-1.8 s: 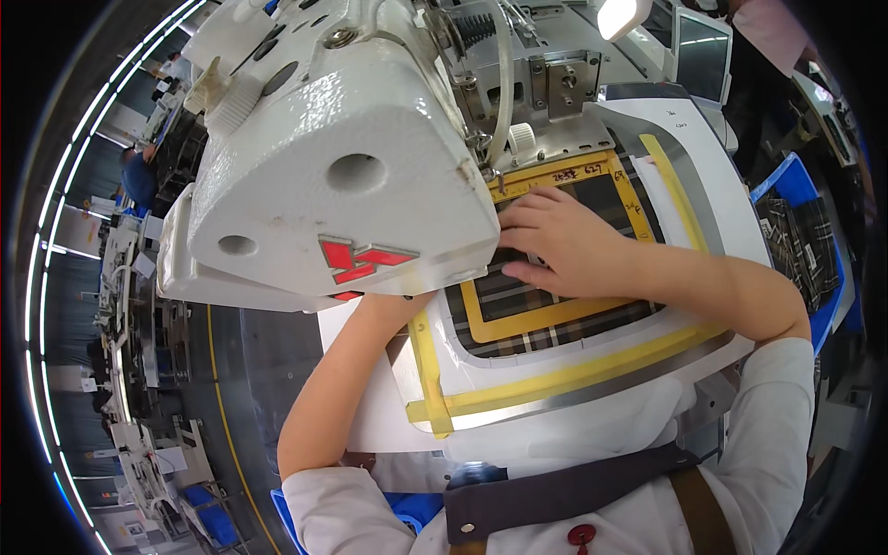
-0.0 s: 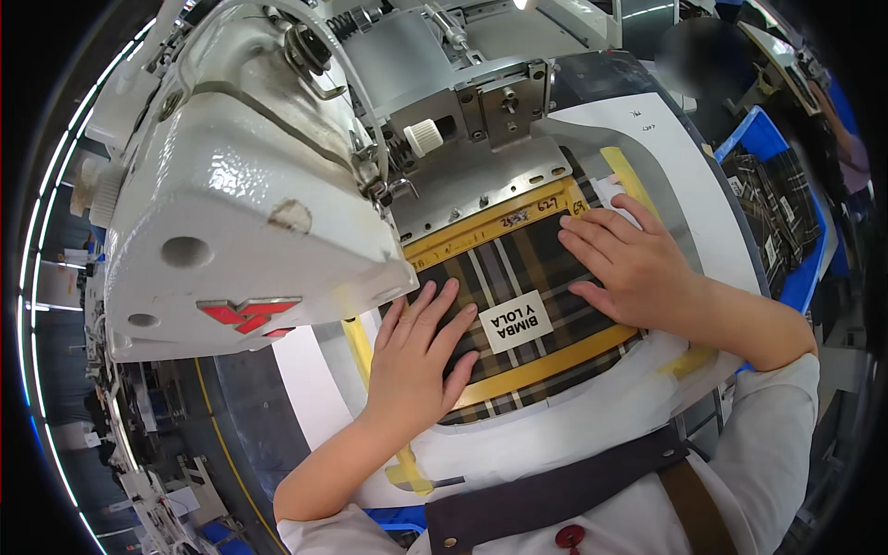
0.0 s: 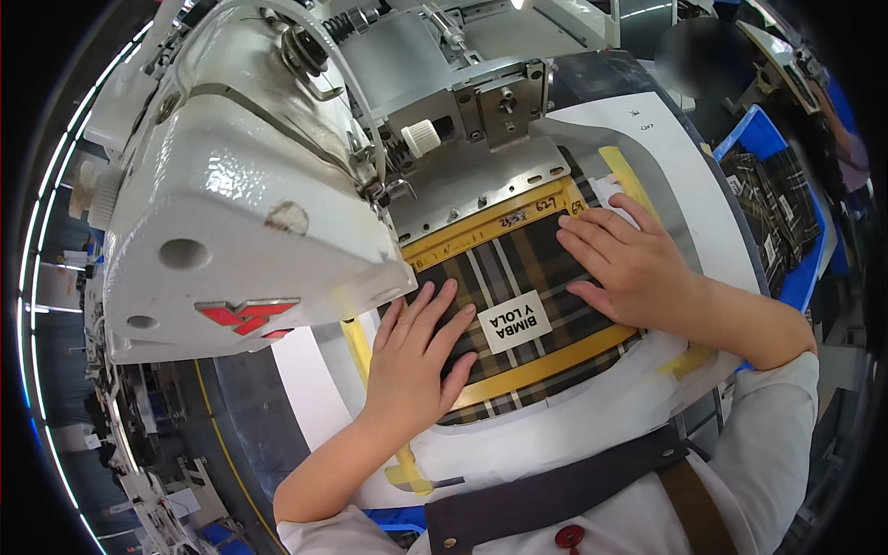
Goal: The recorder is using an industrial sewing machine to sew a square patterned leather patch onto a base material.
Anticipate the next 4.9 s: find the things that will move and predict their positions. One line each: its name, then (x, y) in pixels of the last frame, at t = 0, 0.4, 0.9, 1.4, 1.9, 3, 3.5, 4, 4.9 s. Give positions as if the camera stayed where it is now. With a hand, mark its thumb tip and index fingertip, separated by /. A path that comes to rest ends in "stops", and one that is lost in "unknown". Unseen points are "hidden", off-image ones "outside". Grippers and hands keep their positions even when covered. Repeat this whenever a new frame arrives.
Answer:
plaid fabric base panel: (511, 289) (506, 291) (513, 280) (513, 308) (510, 316) (503, 311) (470, 295) (470, 285) (486, 289)
plaid patch with white label: (506, 298) (505, 302) (514, 291) (514, 306) (515, 312) (505, 312) (479, 301) (470, 287) hidden
yellow rectangular clamp frame: (502, 294) (507, 297) (514, 285) (511, 298) (510, 307) (502, 308) (500, 305) (493, 288) (481, 279)
left hand: (465, 357)/(469, 309) (480, 356)/(481, 305) (512, 342)/(513, 290) (549, 339)/(539, 281) (547, 341)/(531, 282) (539, 337)/(530, 276) (541, 378)/(540, 333) (532, 354)/(533, 303) (511, 301)/(465, 284)
right hand: (577, 286)/(571, 235) (576, 289)/(562, 242) (569, 290)/(562, 246) (571, 295)/(553, 259) (567, 294)/(557, 270) (580, 353)/(569, 330) (578, 346)/(568, 325) (568, 318)/(553, 298) (548, 242)/(547, 236)

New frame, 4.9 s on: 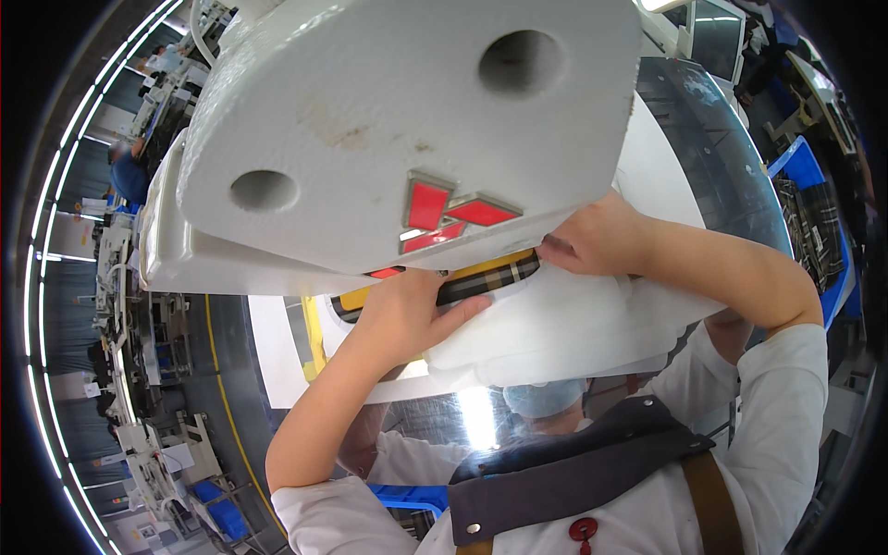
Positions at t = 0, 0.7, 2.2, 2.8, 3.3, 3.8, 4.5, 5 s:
plaid fabric base panel: (465, 284) (426, 269) (304, 384) (358, 534) stops
plaid patch with white label: hidden (418, 274) (286, 397) (351, 540) stops
translucent white backing sheet: hidden hidden (442, 459) (446, 446) (531, 375) (427, 291) (463, 227) (484, 213)
yellow rectangular clamp frame: (444, 271) (489, 215) stops
left hand: (488, 302)/(444, 276) (535, 413)/(564, 370) (190, 455)/(161, 420) (262, 490)/(254, 477) (522, 390)/(508, 376) (389, 316)/(390, 292) (457, 371)/(442, 296) (456, 376)/(435, 313)
right hand: (538, 240)/(537, 233) (555, 253)/(539, 243) (558, 447)/(548, 443) (505, 402)/(488, 395) (571, 340)/(575, 319) (476, 283)/(497, 263) (515, 260)/(541, 243) (578, 220)/(606, 204)

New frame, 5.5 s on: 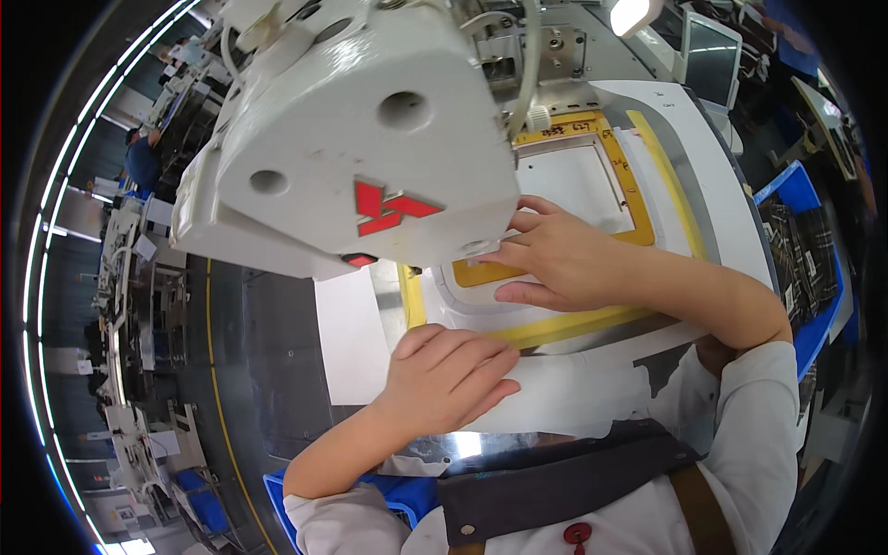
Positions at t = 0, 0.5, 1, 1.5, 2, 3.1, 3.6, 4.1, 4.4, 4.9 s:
plaid fabric base panel: hidden hidden (339, 457) (407, 389) (391, 365) (543, 276) (542, 223) (550, 210) stops
left hand: (511, 382)/(515, 351) (360, 427)/(352, 420) (314, 451)/(319, 445) (389, 348)/(383, 332) (370, 272)/(361, 251) (400, 232)/(394, 226) (383, 262)/(376, 257) (497, 366)/(493, 303) (497, 364)/(497, 306) (489, 367)/(488, 325)
right hand: (506, 294)/(486, 266) (642, 266)/(616, 207) (587, 426)/(546, 366) (559, 435)/(508, 411) (470, 351)/(438, 342) (639, 170)/(642, 168) (647, 172)/(649, 156) (634, 323)/(641, 273) (633, 334)/(635, 272) (630, 345)/(636, 285)

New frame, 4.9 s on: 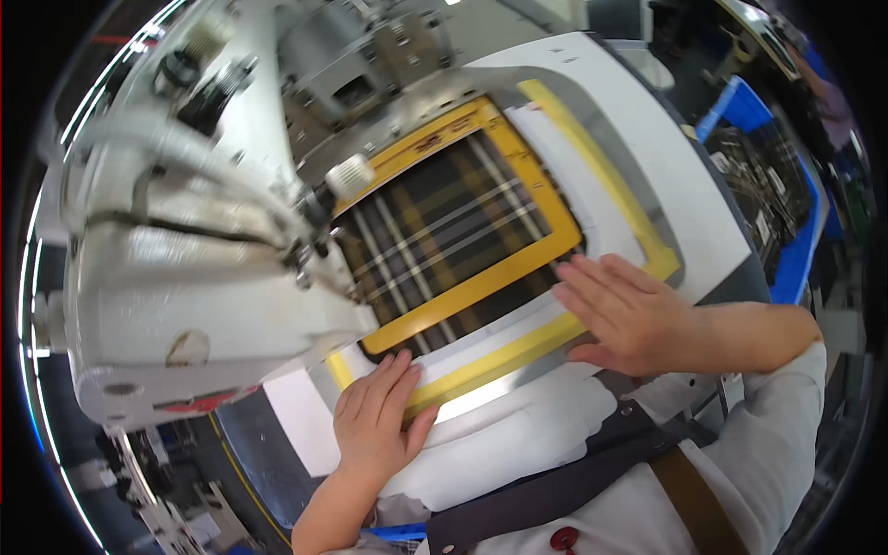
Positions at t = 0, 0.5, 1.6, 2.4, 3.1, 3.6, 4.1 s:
plaid patch with white label: hidden (737, 211) (478, 196) (448, 217) (450, 217) (500, 220) (472, 202)
left hand: (434, 410)/(417, 372) (398, 391)/(391, 366) (322, 357)/(330, 341) (354, 281)/(354, 268) (363, 260)/(361, 247) (364, 266)/(362, 240) (358, 252)/(361, 224)
right hand: (576, 352)/(563, 290) (731, 204)/(742, 200) (511, 153)/(512, 159) (429, 344)/(402, 324) (439, 332)/(413, 315) (447, 319)/(419, 304) (441, 317)/(417, 301)

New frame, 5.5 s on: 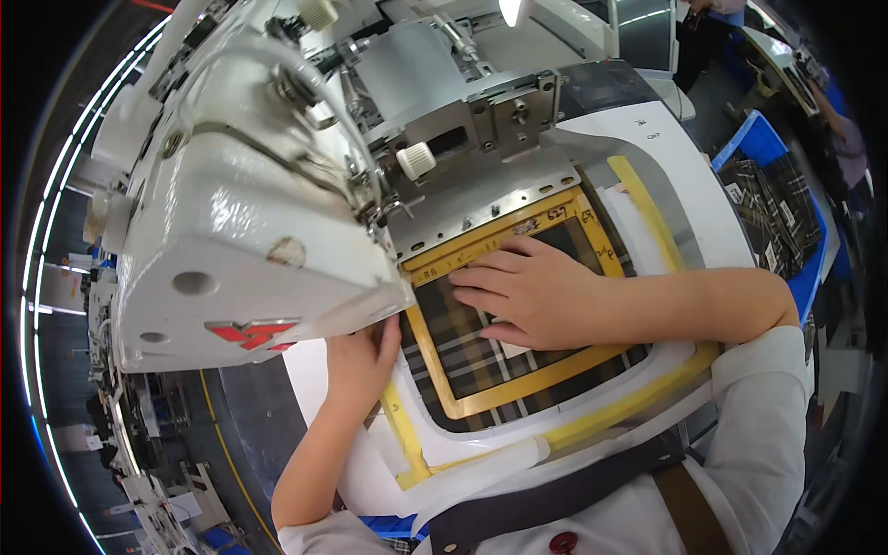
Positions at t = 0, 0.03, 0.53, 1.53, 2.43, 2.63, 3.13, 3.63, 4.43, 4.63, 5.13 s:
plaid fabric base panel: (506, 316) (504, 313) (516, 309) (518, 311) (514, 318) (508, 320) (493, 319) (476, 317) (461, 310) (462, 322) (503, 357)
plaid patch with white label: (499, 316) (497, 313) (515, 307) (516, 308) (513, 313) (507, 316) (496, 318) (477, 318) (458, 309) (451, 321) hidden
yellow rectangular clamp frame: (511, 305) (512, 305) (509, 303) (521, 300) (518, 294) (512, 300) (506, 310) (501, 309) (475, 298) (475, 310) (495, 358)
left hand: (390, 324)/(380, 304) (389, 329)/(378, 308) (462, 359)/(461, 311) (460, 363)/(458, 321) (533, 340)/(526, 286) (540, 338)/(524, 284) (548, 352)/(529, 285) (546, 391)/(546, 356) (538, 377)/(535, 327) (536, 369)/(530, 318) (529, 377)/(510, 327)
right hand: (498, 329)/(472, 293) (508, 326)/(482, 290) (590, 280)/(578, 242) (586, 294)/(571, 254) (573, 312)/(559, 264) (566, 318)/(550, 271) (592, 374)/(574, 346) (597, 370)/(573, 347) (581, 341)/(557, 320) (577, 331)/(554, 311) (590, 331)/(573, 307)

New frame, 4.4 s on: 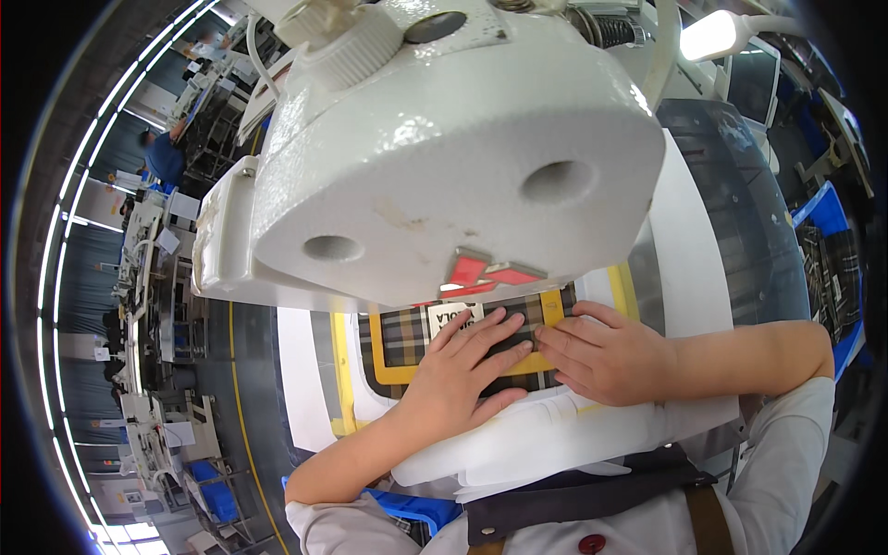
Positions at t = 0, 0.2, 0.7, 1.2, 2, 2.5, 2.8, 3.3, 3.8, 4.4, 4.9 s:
plaid fabric base panel: (465, 312) (463, 323) (491, 363) (482, 354) (455, 339) (504, 278) (562, 328) outside outside hidden hidden
plaid patch with white label: (458, 312) (448, 322) hidden hidden (447, 340) (447, 340) (548, 344) outside outside hidden hidden
translucent white backing sheet: hidden hidden hidden hidden hidden hidden hidden (465, 469) (412, 517) (417, 386) (496, 304)
yellow rectangular clamp frame: (465, 308) (461, 320) (468, 372) (463, 359) (491, 293) stops
left hand: (519, 394)/(527, 347) (517, 386)/(523, 337) (509, 392)/(502, 340) (507, 394)/(492, 331) (520, 528)/(557, 503) (472, 527)/(512, 499) (536, 466)/(589, 417) (177, 510)/(162, 491) (245, 488)/(236, 461) (378, 415)/(369, 395) (470, 436)/(458, 367)
right hand: (569, 372)/(550, 345) (566, 361)/(548, 336) (577, 365)/(565, 338) (575, 348)/(577, 327) (594, 331)/(583, 324) (649, 324)/(644, 315) (655, 475)/(674, 472) (563, 527)/(544, 517) (499, 544)/(493, 520) (444, 390)/(474, 373) (519, 333)/(546, 320)

